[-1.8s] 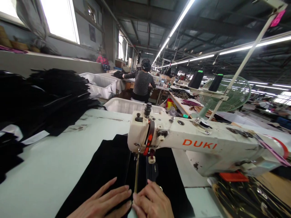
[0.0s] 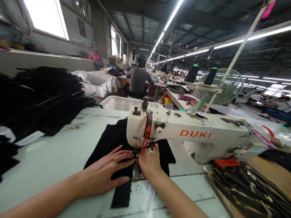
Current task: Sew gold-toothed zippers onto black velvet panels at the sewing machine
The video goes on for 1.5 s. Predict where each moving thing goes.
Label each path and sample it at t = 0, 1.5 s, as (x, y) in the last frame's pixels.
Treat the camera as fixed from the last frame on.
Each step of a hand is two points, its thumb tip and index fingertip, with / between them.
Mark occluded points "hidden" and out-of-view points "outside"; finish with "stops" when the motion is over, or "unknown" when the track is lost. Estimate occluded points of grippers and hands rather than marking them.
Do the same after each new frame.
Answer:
left hand: (126, 178)/(137, 161) (127, 169)/(137, 156)
right hand: (142, 152)/(140, 146) (142, 156)/(135, 153)

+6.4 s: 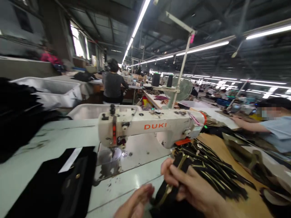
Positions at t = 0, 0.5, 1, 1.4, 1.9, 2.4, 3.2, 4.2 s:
black velvet panel with white label: (57, 185) (57, 185) (57, 185) (59, 183) (84, 167) (83, 166) (80, 171) (80, 167)
gold-toothed black zipper: (172, 182) (107, 197) (114, 185) (111, 182) (112, 180) (112, 179) (112, 176) (113, 170)
right hand: (173, 164)/(161, 171) (117, 167)/(115, 161) (114, 175)/(108, 171) (110, 188)/(109, 174) (109, 189)/(109, 173) (109, 189)/(109, 174) (115, 175)/(110, 168) (113, 163)/(110, 159)

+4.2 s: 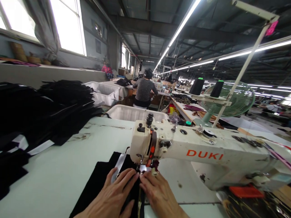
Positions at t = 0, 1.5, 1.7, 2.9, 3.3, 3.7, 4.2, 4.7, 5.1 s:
black velvet panel with white label: (110, 191) (106, 213) outside (115, 202) (121, 203) outside outside (112, 206) (113, 204)
gold-toothed black zipper: (140, 195) (140, 204) (140, 210) (142, 211) stops
small white pen-like tool: hidden hidden hidden hidden (274, 151) outside (191, 194) (278, 155) hidden
left hand: (128, 196)/(139, 177) (126, 187)/(129, 178) (126, 180)/(124, 185) (136, 183)/(137, 185) (140, 185)/(140, 186) (141, 192)/(145, 194) (138, 183)/(141, 186) (135, 168)/(137, 170) (133, 168)/(135, 168)
right hand: (140, 182)/(137, 174) (148, 181)/(140, 179) (144, 183)/(140, 171) outside (276, 148)/(278, 151) outside (185, 194)/(190, 203) (264, 149)/(269, 152) (246, 159)/(247, 147)

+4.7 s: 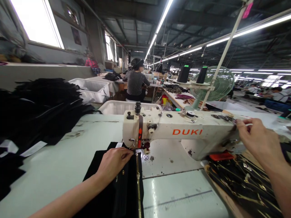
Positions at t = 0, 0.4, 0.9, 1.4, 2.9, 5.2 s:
right hand: (235, 122)/(239, 124) (214, 128)/(217, 120) (156, 157)/(157, 164) (148, 160)/(150, 163) (138, 155)/(136, 155) (173, 162)/(170, 157)

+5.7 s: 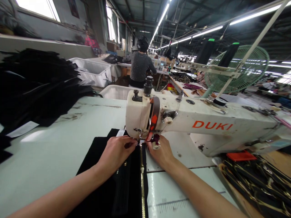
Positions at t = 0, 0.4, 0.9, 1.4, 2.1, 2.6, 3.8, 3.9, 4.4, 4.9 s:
right hand: (149, 139)/(148, 142) (150, 140)/(148, 143) (150, 141)/(148, 142) (150, 141)/(148, 143) (150, 142)/(147, 142) (144, 144)/(142, 144) (143, 143)/(140, 143) (143, 143)/(140, 142) (143, 142)/(140, 142) (143, 143)/(141, 144)

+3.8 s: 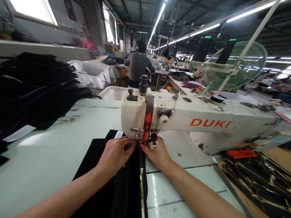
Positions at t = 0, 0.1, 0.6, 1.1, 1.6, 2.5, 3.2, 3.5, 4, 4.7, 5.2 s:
black velvet panel with white label: (109, 178) (109, 178) (109, 178) (109, 177) (109, 178) (109, 178) (109, 179) (110, 178) (109, 176) (108, 171) (109, 173)
gold-toothed black zipper: (142, 180) (142, 180) (142, 180) (142, 180) (142, 180) (142, 181) (142, 181) (142, 180) (141, 176) (141, 171) (142, 173)
left hand: (134, 143)/(137, 146) (134, 143)/(137, 146) (134, 143)/(137, 146) (135, 143)/(138, 145) (135, 143)/(139, 146) (135, 143)/(139, 146) (135, 143)/(139, 144) (137, 147)/(136, 147) (138, 162)/(140, 150) (137, 165)/(140, 149) (138, 167)/(140, 151)
right hand: (142, 143)/(139, 143) (142, 143)/(138, 142) (142, 143)/(138, 142) (142, 143)/(140, 144) (141, 143)/(139, 143) (142, 142)/(139, 141) (142, 144)/(138, 141) (147, 139)/(148, 141) (147, 144)/(148, 149) (147, 143)/(145, 149) (154, 138)/(153, 144)

